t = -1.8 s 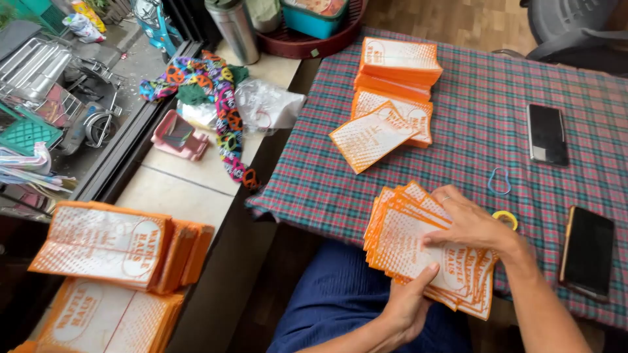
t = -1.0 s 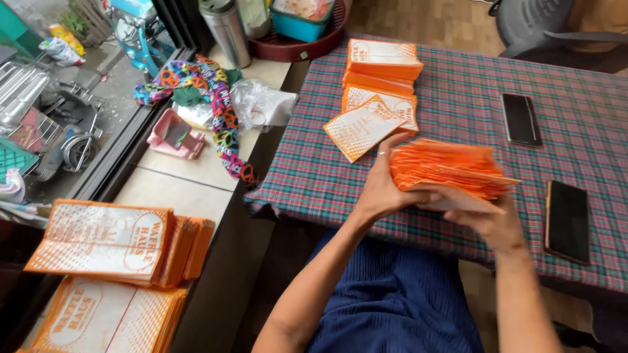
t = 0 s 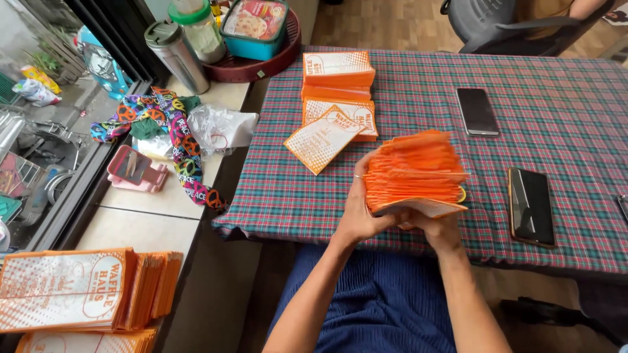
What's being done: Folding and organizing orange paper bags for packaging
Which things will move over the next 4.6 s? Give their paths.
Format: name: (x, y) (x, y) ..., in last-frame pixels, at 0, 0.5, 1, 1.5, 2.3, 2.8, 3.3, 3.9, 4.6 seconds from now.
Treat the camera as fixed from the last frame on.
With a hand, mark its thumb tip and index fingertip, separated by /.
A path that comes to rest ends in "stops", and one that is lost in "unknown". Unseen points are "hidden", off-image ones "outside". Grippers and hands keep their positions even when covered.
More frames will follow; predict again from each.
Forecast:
stack of orange and white paper bags: (415, 176) (398, 175) (398, 172) (406, 176) (395, 171) (394, 169) (396, 174) (402, 169) (396, 165)
left hand: (404, 214)/(375, 149) (398, 211)/(367, 147) (400, 213)/(364, 148) (404, 200)/(370, 137) (384, 215)/(367, 138) (398, 209)/(374, 148) (397, 189)/(367, 143) (391, 199)/(358, 119) (401, 200)/(356, 131)
right hand: (391, 211)/(411, 177) (383, 254)/(443, 142) (359, 241)/(376, 152) (475, 182)/(417, 146) (366, 218)/(387, 135) (366, 231)/(372, 141) (481, 206)/(425, 135) (393, 198)/(436, 129) (373, 234)/(393, 139)

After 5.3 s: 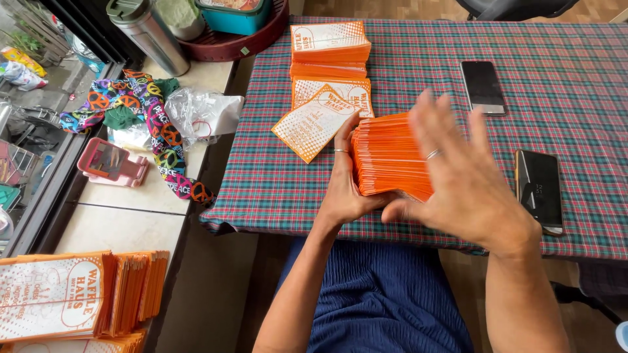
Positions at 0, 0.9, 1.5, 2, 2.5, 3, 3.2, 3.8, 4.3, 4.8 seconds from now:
stack of orange and white paper bags: (392, 157) (402, 164) (403, 166) (406, 169) (413, 166) (403, 159) (405, 158) (411, 167) (406, 166) (414, 167)
left hand: (398, 195)/(357, 116) (402, 195)/(360, 111) (402, 187)/(368, 135) (406, 189)/(367, 131) (404, 195)/(372, 122) (407, 203)/(367, 123) (400, 198)/(374, 130) (408, 199)/(378, 125) (410, 195)/(380, 128) (411, 193)/(382, 133)
right hand: (383, 219)/(413, 109) (482, 153)/(417, 109) (478, 189)/(429, 132) (410, 190)/(451, 127) (405, 195)/(429, 134) (388, 218)/(435, 103) (364, 221)/(386, 132) (493, 173)/(448, 117) (383, 244)/(415, 131) (419, 227)/(455, 97)

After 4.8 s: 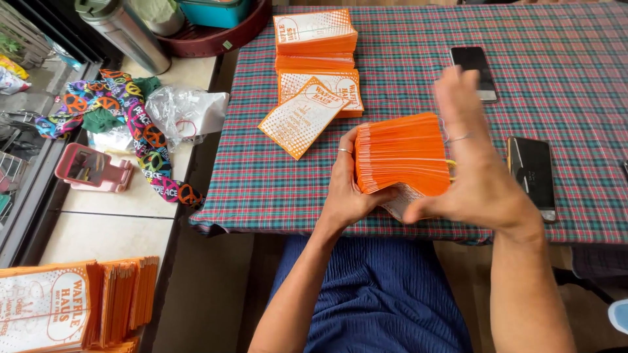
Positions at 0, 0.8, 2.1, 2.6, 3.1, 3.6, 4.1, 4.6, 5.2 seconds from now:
stack of orange and white paper bags: (402, 160) (401, 175) (403, 194) (400, 175) (399, 163) (400, 163) (396, 159) (400, 165) (404, 191)
left hand: (399, 187)/(368, 126) (399, 185)/(375, 143) (401, 198)/(374, 157) (389, 204)/(363, 121) (396, 184)/(365, 128) (402, 181)/(367, 131) (401, 183)/(372, 133) (400, 180)/(370, 132) (413, 212)/(384, 158)
right hand: (407, 223)/(440, 86) (406, 208)/(441, 119) (407, 187)/(439, 165) (398, 173)/(432, 150) (407, 191)/(431, 117) (408, 166)/(433, 123) (367, 219)/(381, 145) (428, 227)/(444, 115) (408, 186)/(439, 159)

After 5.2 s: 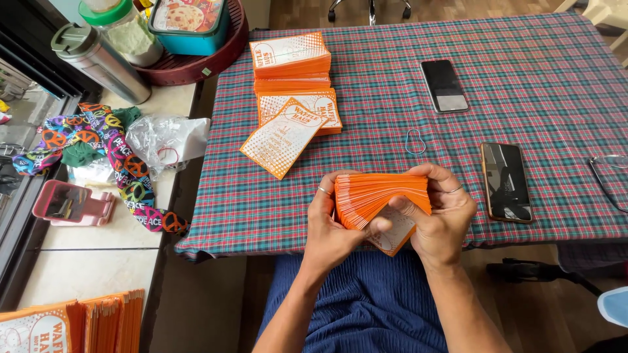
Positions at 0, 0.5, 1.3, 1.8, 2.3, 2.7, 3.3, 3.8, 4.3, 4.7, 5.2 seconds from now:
stack of orange and white paper bags: (383, 204) (380, 209) (369, 179) (373, 182) (376, 188) (372, 218) (401, 290) (380, 246) (391, 210) (401, 218) (397, 215)
left hand: (391, 225)/(359, 174) (375, 208)/(354, 178) (364, 210)/(336, 155) (365, 197)/(351, 170) (368, 200)/(352, 175) (370, 215)/(355, 185) (358, 284)/(372, 258) (362, 247)/(364, 235) (427, 269)/(391, 216) (408, 259)/(401, 224) (400, 253)/(399, 221)
right hand: (387, 199)/(413, 171) (386, 200)/(412, 177) (364, 201)/(384, 156) (378, 188)/(392, 171) (370, 196)/(385, 169) (387, 219)/(395, 199) (401, 276)/(393, 259) (417, 245)/(449, 192) (433, 236)/(417, 219) (409, 253)/(425, 222) (409, 247)/(414, 221)

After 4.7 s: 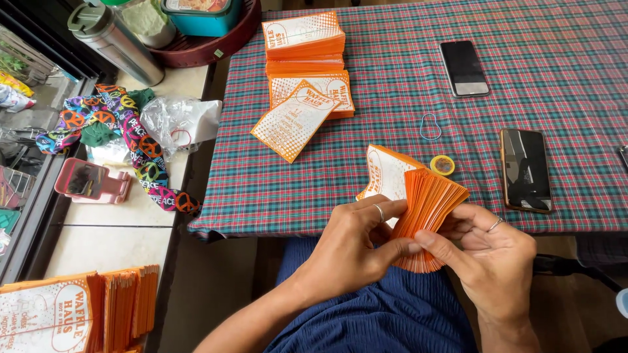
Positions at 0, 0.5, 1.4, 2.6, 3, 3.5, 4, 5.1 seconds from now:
stack of orange and white paper bags: (414, 204) (410, 201) (406, 202) (460, 156) (434, 139) (337, 195) (339, 193) (343, 192)
left hand: (420, 245)/(414, 209) (412, 239)/(412, 206) (400, 229)/(404, 210) (297, 192)/(295, 191) (297, 192)/(298, 190) (296, 183)/(308, 186) (295, 184)/(306, 189) (291, 181)/(300, 185)
right hand: (421, 239)/(439, 209) (421, 233)/(428, 207) (417, 229)/(429, 208) (533, 156)/(512, 129) (496, 139)/(492, 133) (379, 218)/(363, 218) (391, 210)/(370, 213) (389, 207)/(373, 212)

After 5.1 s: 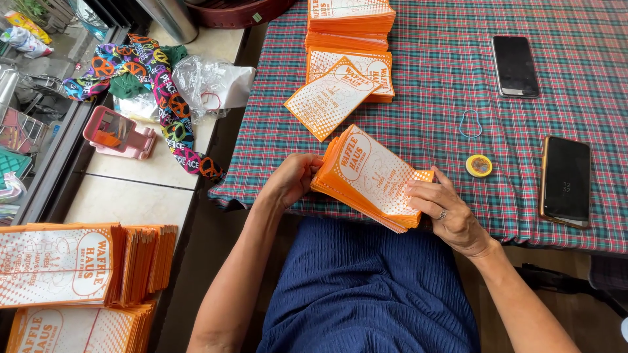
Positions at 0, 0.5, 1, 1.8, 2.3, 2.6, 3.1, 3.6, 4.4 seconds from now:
stack of orange and white paper bags: (373, 179) (375, 180) (405, 193) (411, 169) (410, 172) (410, 176) (408, 174) (396, 187) (391, 166)
left hand: (319, 161)/(327, 167) (340, 170)/(336, 165) (356, 164)/(359, 172) (379, 180)/(358, 135) (376, 184)/(359, 143) (371, 182)/(356, 144) (369, 185)/(359, 146) (359, 186)/(349, 159) (364, 160)/(358, 134)
right hand: (421, 201)/(405, 203) (420, 208)/(403, 203) (432, 195)/(457, 190) (416, 188)/(451, 151) (412, 190)/(438, 161) (416, 188)/(443, 162) (417, 187)/(439, 161) (410, 186)/(424, 167) (497, 108)/(507, 94)

